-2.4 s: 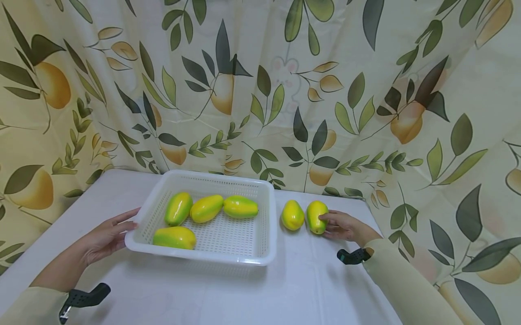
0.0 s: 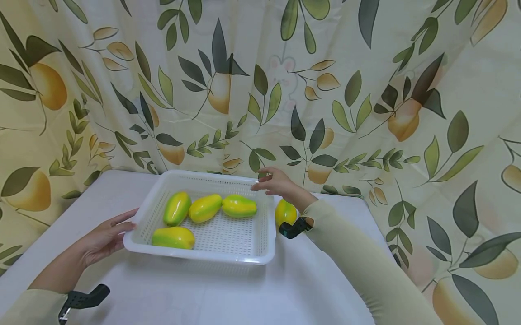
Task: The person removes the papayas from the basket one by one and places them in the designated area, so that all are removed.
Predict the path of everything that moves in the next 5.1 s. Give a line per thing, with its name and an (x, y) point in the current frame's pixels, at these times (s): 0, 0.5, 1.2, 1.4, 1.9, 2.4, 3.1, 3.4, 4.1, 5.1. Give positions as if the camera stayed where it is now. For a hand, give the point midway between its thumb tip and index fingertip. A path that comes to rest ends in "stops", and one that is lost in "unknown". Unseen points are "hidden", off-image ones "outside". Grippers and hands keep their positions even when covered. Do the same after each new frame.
yellow-green papaya: (239, 206) (239, 206) (239, 206) (238, 206) (234, 208) (235, 208) (234, 208) (235, 206) (239, 200) (247, 195)
right hand: (264, 180) (250, 190) (244, 200) (244, 202) (242, 206) (242, 205) (243, 203) (245, 200) (250, 192) (260, 188)

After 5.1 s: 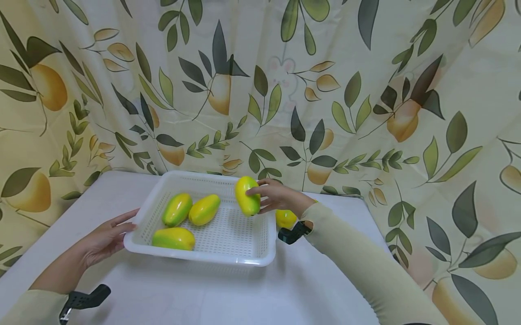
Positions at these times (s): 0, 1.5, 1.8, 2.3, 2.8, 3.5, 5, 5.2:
yellow-green papaya: (247, 196) (270, 193) (274, 193) (284, 190) (299, 191) (316, 194) (334, 215) (334, 216)
right hand: (260, 189) (281, 187) (286, 186) (298, 185) (312, 186) (329, 188) (350, 209) (350, 211)

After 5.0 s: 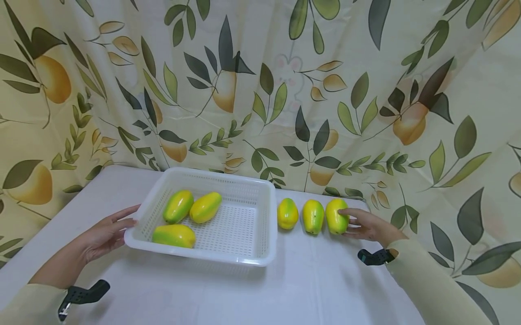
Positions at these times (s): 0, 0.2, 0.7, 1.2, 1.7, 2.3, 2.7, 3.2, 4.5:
right hand: (352, 211) (352, 213) (353, 216) (351, 219) (352, 219) (360, 211) (350, 198) (313, 189) (237, 192)

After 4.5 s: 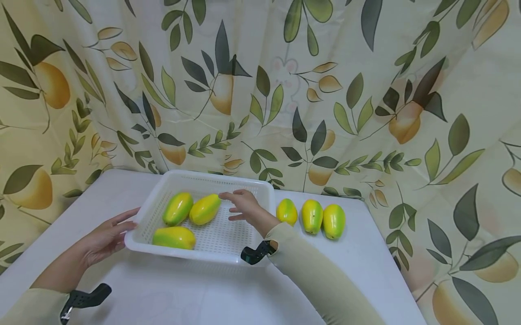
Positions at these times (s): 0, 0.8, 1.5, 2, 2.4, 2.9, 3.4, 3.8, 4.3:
right hand: (236, 194) (220, 200) (219, 203) (215, 205) stops

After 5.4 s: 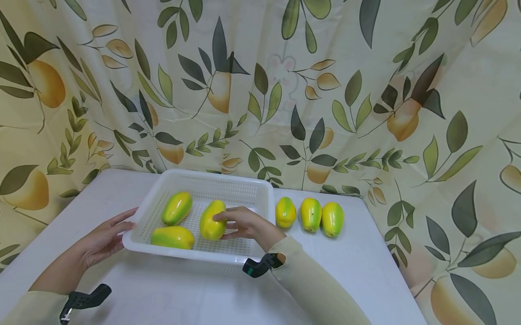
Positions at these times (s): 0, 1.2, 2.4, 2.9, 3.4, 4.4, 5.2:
yellow-green papaya: (213, 220) (226, 226) (242, 227) (252, 229) (265, 230) (288, 232) (291, 246)
right hand: (222, 216) (238, 220) (256, 220) (266, 220) (280, 220) (303, 225) (306, 241)

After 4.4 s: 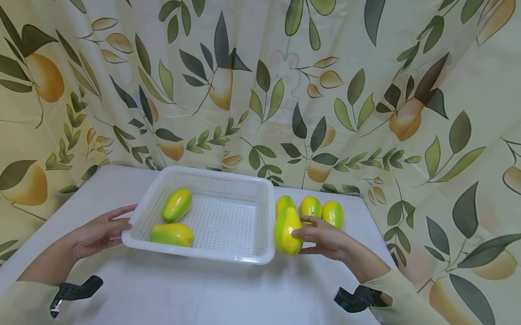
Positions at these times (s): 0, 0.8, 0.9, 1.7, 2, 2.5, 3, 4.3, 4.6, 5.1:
yellow-green papaya: (288, 231) (292, 245) (291, 247) (289, 251) (288, 251) (288, 249) (289, 250) (287, 255) stops
right hand: (304, 223) (306, 240) (306, 241) (305, 245) (304, 245) (304, 243) (309, 243) (260, 194) (248, 193) (230, 195)

